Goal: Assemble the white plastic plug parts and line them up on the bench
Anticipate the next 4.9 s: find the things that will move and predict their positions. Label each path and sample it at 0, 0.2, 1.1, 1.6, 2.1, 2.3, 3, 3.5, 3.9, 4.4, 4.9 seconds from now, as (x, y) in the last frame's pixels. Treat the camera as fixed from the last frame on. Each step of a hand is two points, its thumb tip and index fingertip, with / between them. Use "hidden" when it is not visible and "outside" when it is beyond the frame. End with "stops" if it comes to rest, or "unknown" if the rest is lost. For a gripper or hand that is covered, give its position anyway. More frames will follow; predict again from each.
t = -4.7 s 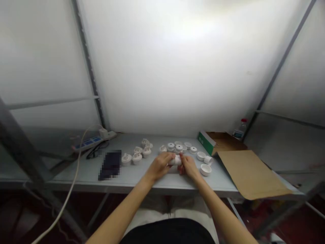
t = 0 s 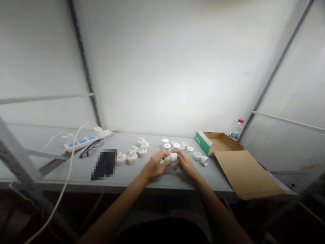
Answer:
white plug base with metal terminals: (168, 159) (167, 157) (168, 160) (166, 159) (169, 160) (170, 156) (168, 150) stops
white round plug cap: (174, 157) (173, 157) (173, 159) (172, 157) (173, 159) (175, 154) (168, 146) stops
white plug base with metal terminals: (142, 151) (142, 151) (142, 151) (142, 151) (142, 151) (142, 151) (168, 156) (167, 157) (166, 155) (168, 156) (170, 156)
white round plug cap: (197, 156) (197, 156) (197, 156) (197, 156) (197, 156) (197, 156) (198, 153) (183, 153) (178, 157) stops
left hand: (170, 164)/(171, 156) (170, 163)/(171, 156) (169, 164)/(172, 160) (169, 163)/(170, 155) (170, 164)/(172, 158) (166, 158)/(165, 151) (167, 160)/(170, 154) (168, 162)/(169, 155) (166, 160)/(167, 152) stops
right hand: (175, 156)/(172, 157) (173, 160)/(173, 154) (174, 156)/(175, 162) (173, 158)/(172, 156) (172, 156)/(174, 163) (174, 156)/(174, 151) (184, 153)/(189, 150) (179, 155)/(182, 151) (177, 162)/(176, 151) (174, 159)/(181, 152) (177, 156)/(177, 152)

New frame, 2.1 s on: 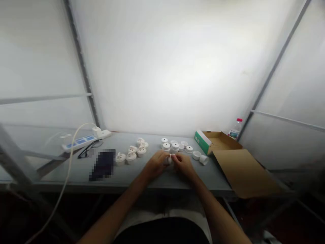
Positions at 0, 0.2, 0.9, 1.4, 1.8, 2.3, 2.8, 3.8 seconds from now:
white plug base with metal terminals: (168, 159) (168, 156) (166, 150) stops
white round plug cap: (172, 159) (173, 154) (166, 146) stops
white plug base with metal terminals: (142, 151) (142, 151) (167, 156) (166, 157) (165, 155) (166, 156) (168, 155) (166, 157)
white round plug cap: (197, 155) (197, 155) (197, 153) (182, 153) (177, 156) (178, 156) (178, 155) (172, 156)
left hand: (169, 164)/(171, 158) (165, 157)/(164, 150) (166, 160)/(169, 153) (167, 162)/(168, 155) (165, 159)/(166, 152) (164, 161)/(167, 151) (165, 160)/(168, 153) (165, 160)/(171, 154)
right hand: (171, 155)/(173, 163) (173, 156)/(173, 151) (183, 152)/(188, 150) (178, 154)/(181, 151) (176, 162)/(175, 151) (173, 159)/(180, 151) (176, 156)/(176, 152) (172, 157)/(172, 153)

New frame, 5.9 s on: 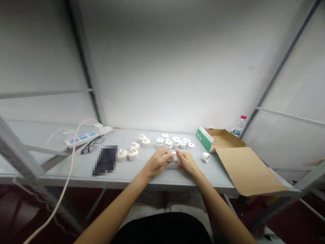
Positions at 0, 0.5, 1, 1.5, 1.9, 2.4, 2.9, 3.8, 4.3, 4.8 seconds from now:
white plug base with metal terminals: (171, 157) (172, 157) (177, 155) (173, 150) stops
white round plug cap: (175, 157) (175, 156) (180, 151) (173, 145) stops
white plug base with metal terminals: (133, 154) (133, 154) (131, 155) (151, 155) (165, 154) (167, 154) (167, 154) (170, 160) (168, 156) (166, 153)
white round plug cap: (206, 157) (206, 157) (206, 157) (207, 157) (194, 155) (175, 152) (173, 153) (176, 159) (174, 156) (172, 152)
left hand: (170, 160)/(174, 156) (171, 161)/(174, 156) (154, 151)/(154, 144) (157, 152)/(161, 146) (166, 153)/(165, 151) (167, 159)/(170, 150) (168, 158)/(173, 149) (171, 165)/(176, 155) (167, 160)/(174, 151) (166, 158)/(172, 149)
right hand: (177, 151)/(176, 161) (176, 153)/(176, 156) (177, 153)/(180, 144) (187, 154)/(190, 149) (188, 155)/(188, 152) (173, 154)/(175, 147) (171, 157)/(174, 150) (179, 149)/(176, 162) (176, 151)/(175, 161) (172, 154)/(172, 151)

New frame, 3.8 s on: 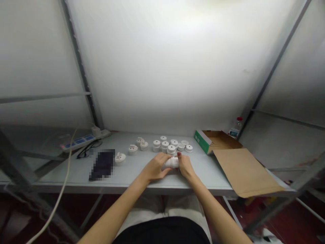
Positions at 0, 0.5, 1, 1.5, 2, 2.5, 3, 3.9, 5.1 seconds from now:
white plug base with metal terminals: (169, 163) (167, 159) (165, 156) (163, 156) (166, 158) (167, 159) (170, 160) (159, 152) (159, 152)
white round plug cap: (175, 162) (172, 159) (171, 155) (170, 155) (172, 157) (171, 158) (173, 155) (159, 147) (159, 147)
white plug base with metal terminals: (120, 159) (120, 159) (120, 159) (120, 159) (120, 159) (120, 159) (120, 159) hidden (162, 162)
white round plug cap: (189, 148) (189, 148) (189, 148) (189, 148) (189, 148) (189, 148) (189, 148) (189, 148) (179, 158)
left hand: (170, 168)/(174, 158) (166, 163)/(172, 154) (165, 161)/(170, 152) (165, 160)/(168, 151) (169, 163)/(170, 154) (169, 164)/(173, 154) (147, 152)/(150, 144) (135, 152)/(133, 145) (166, 167)/(165, 159)
right hand: (178, 152)/(175, 165) (174, 154)/(174, 164) (171, 158)/(171, 154) (170, 160)/(170, 150) (174, 153)/(173, 153) (173, 154)/(174, 162) (171, 160)/(171, 151) (178, 155)/(177, 150) (180, 161)/(174, 155)

